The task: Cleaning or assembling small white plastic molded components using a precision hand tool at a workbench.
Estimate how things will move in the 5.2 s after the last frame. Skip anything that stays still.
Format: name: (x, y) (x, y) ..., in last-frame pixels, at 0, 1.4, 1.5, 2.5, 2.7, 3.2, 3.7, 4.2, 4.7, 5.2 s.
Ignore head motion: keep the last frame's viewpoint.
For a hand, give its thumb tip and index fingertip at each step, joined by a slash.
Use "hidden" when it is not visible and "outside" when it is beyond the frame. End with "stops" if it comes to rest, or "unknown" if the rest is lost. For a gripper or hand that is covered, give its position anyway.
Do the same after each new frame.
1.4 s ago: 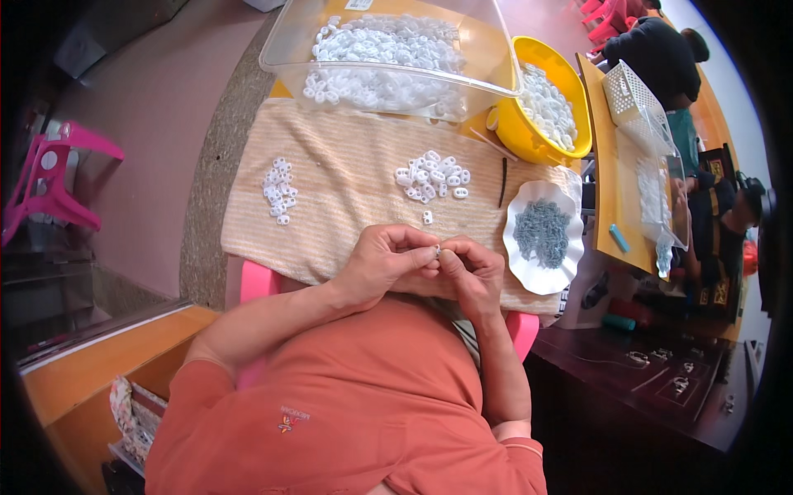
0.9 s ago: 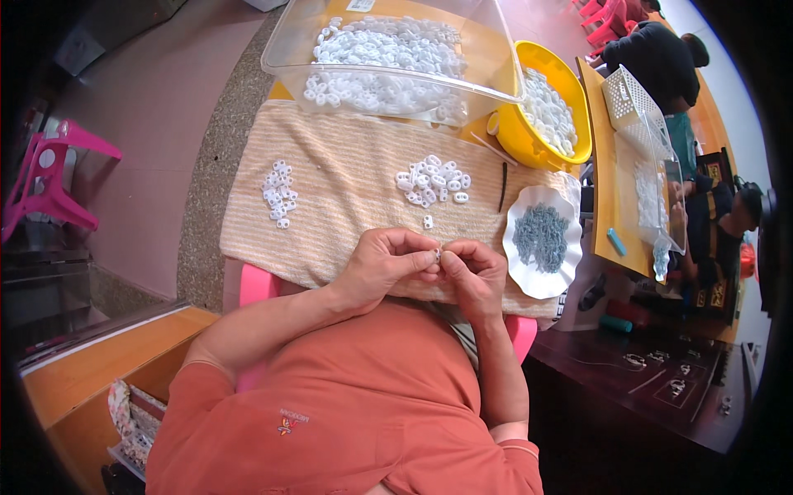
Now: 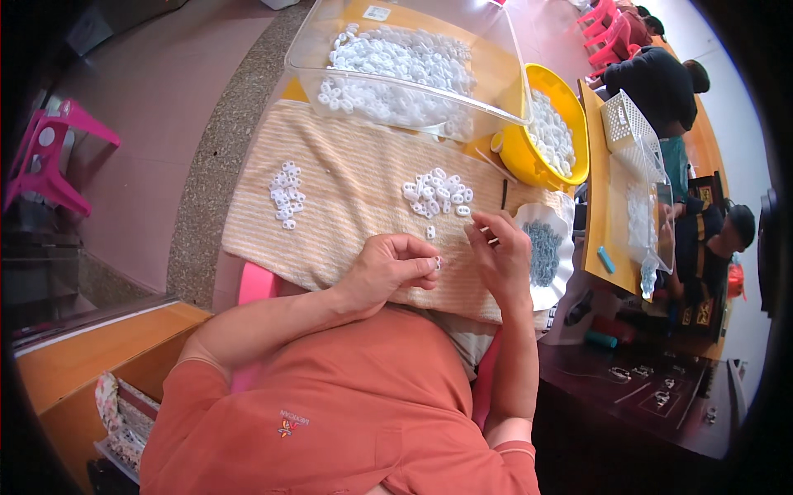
white plastic two-hole shell: (463, 210) hidden hidden (446, 259) (445, 261) (445, 257) (446, 253) (448, 249) (454, 253) (452, 260)
right hand: (474, 231)/(477, 218) (461, 229)/(463, 221) (461, 230)/(462, 221) (447, 267)/(444, 246) (445, 269)/(443, 246) (446, 267)/(444, 247) (468, 256)/(463, 245) (462, 262)/(453, 246) (455, 265)/(455, 243) (450, 268)/(452, 246)

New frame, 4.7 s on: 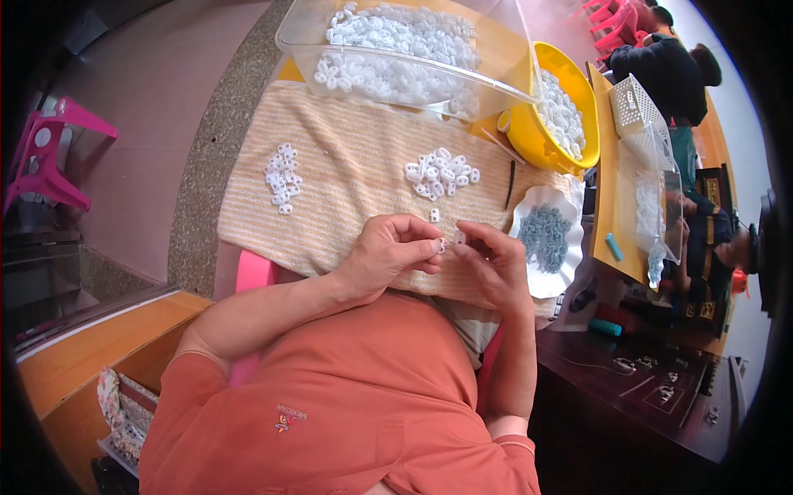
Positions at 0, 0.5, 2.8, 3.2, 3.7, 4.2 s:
white plastic two-hole shell: (460, 238) (457, 245) (455, 249) (454, 252) (456, 255) (451, 259)
left hand: (435, 245)/(441, 237) (436, 245)/(440, 240) (439, 248)/(444, 242) (442, 252)/(443, 249) (442, 253)/(442, 252) (443, 257)/(440, 256)
right hand: (460, 250)/(460, 227) (456, 253)/(457, 230) (454, 260)/(451, 237) (452, 262)/(450, 237) (450, 266)/(449, 239) (443, 271)/(444, 247)

